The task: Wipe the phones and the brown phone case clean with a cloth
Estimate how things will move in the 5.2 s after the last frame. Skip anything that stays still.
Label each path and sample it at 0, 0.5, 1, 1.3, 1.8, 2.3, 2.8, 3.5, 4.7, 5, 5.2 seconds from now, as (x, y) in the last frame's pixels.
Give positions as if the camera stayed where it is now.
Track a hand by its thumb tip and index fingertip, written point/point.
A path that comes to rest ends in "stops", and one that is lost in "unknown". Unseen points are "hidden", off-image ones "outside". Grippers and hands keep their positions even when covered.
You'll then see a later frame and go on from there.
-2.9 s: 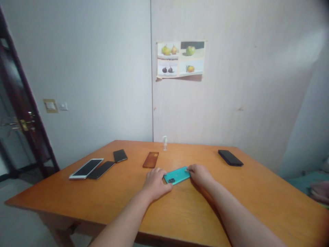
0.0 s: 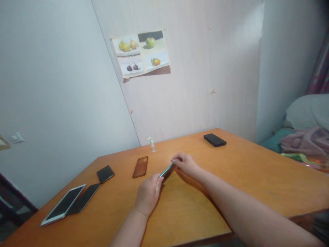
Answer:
small white wiping cloth: (173, 161) (170, 163) (171, 164) (170, 163) (172, 161) (165, 167) (161, 171) (176, 156) (167, 165) (176, 159) (172, 161)
right hand: (173, 162)/(173, 163) (172, 163)/(171, 165) (171, 165)/(171, 166) (171, 164)/(171, 166) (172, 162)/(172, 164) (168, 168)/(165, 169) (165, 172)/(161, 173) (175, 159)/(172, 159) (171, 164)/(168, 166) (177, 159)/(175, 161) (174, 161)/(172, 163)

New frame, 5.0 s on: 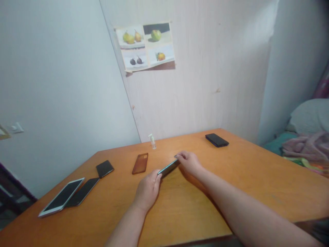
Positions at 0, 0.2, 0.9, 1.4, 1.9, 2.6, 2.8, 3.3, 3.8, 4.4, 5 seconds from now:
turquoise smartphone: (169, 167) (168, 167) (171, 169) (172, 173) (172, 173) (168, 175) (169, 174) (168, 174) (170, 171) (169, 174) (167, 177)
small white wiping cloth: (177, 157) (172, 159) (181, 158) (182, 160) (182, 160) (176, 169) (179, 166) hidden hidden hidden hidden
left hand: (160, 176)/(163, 175) (160, 176)/(163, 175) (163, 179)/(165, 178) (170, 188)/(166, 180) (169, 187)/(166, 179) (167, 186)/(164, 178) (166, 186)/(163, 178) (165, 186)/(163, 179) (166, 185)/(163, 179) (166, 187)/(163, 178) (168, 185)/(160, 170)
right hand: (177, 157)/(175, 159) (175, 159)/(172, 160) (184, 157)/(182, 159) (182, 161)/(183, 158) (183, 160)/(183, 156) (179, 169)/(176, 173) (182, 168)/(180, 173) (176, 175)/(176, 177) (170, 178)/(166, 175) (174, 167)/(174, 162) (171, 173)/(168, 168)

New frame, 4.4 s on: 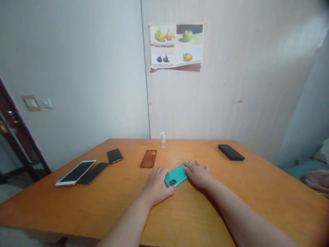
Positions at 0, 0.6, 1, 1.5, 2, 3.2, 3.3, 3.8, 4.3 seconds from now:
turquoise smartphone: (177, 176) (174, 178) (175, 177) (181, 174) (179, 176) (177, 176) (177, 175) (179, 169) (179, 169)
small white wiping cloth: hidden hidden hidden hidden (180, 174) (188, 167) (188, 165) (191, 158) (188, 158)
left hand: (172, 187)/(170, 178) (175, 187)/(168, 169) (177, 187)/(168, 167) (174, 186)/(169, 178) (173, 187)/(169, 178) (172, 185)/(166, 177) (171, 185)/(166, 176) (167, 178)/(168, 169) (169, 176)/(170, 175)
right hand: (183, 169)/(182, 165) (179, 175)/(176, 169) (179, 179)/(175, 172) (177, 187)/(171, 179) (185, 180)/(182, 177) (188, 168)/(186, 166) (188, 166)/(187, 166) (192, 156)/(190, 158) (187, 159)/(186, 161)

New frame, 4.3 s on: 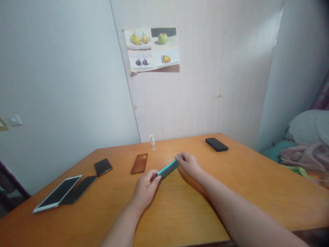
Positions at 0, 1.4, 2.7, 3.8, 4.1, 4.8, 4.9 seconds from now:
small white wiping cloth: (177, 157) (165, 165) (179, 156) (173, 159) (174, 159) (167, 164) (173, 160)
right hand: (176, 158)/(176, 160) (167, 168)/(164, 168) (178, 157)/(177, 160) (173, 161)/(171, 163) (175, 160)/(172, 161) (167, 167)/(163, 167) (173, 162)/(170, 162)

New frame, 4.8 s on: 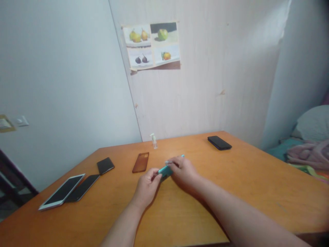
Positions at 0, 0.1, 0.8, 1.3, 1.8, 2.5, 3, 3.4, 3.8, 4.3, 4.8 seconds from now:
small white wiping cloth: (168, 163) (174, 159) (167, 167) (162, 172) (158, 172) hidden hidden hidden (173, 160) (174, 165) (168, 169)
right hand: (168, 167)/(165, 167) (174, 161)/(172, 161) (170, 170)/(167, 168) (167, 174)/(162, 174) (164, 177)/(159, 176) (170, 170)/(174, 157) (168, 174)/(173, 158) (166, 177)/(171, 159) (174, 169)/(169, 161) (174, 167)/(172, 167) (168, 173)/(163, 171)

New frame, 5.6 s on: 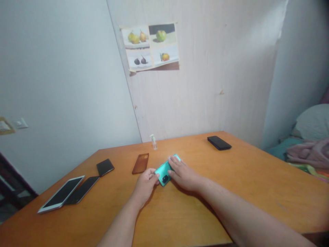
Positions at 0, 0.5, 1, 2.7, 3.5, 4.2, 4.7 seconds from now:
small white wiping cloth: (158, 171) (159, 170) (160, 169) (164, 173) (164, 181) (167, 179) (161, 175)
right hand: (168, 174)/(167, 162) (167, 174)/(168, 160) (163, 182)/(160, 169) (168, 181)/(163, 180) (165, 181)/(166, 182) (169, 178)/(169, 179) (166, 177)/(163, 178)

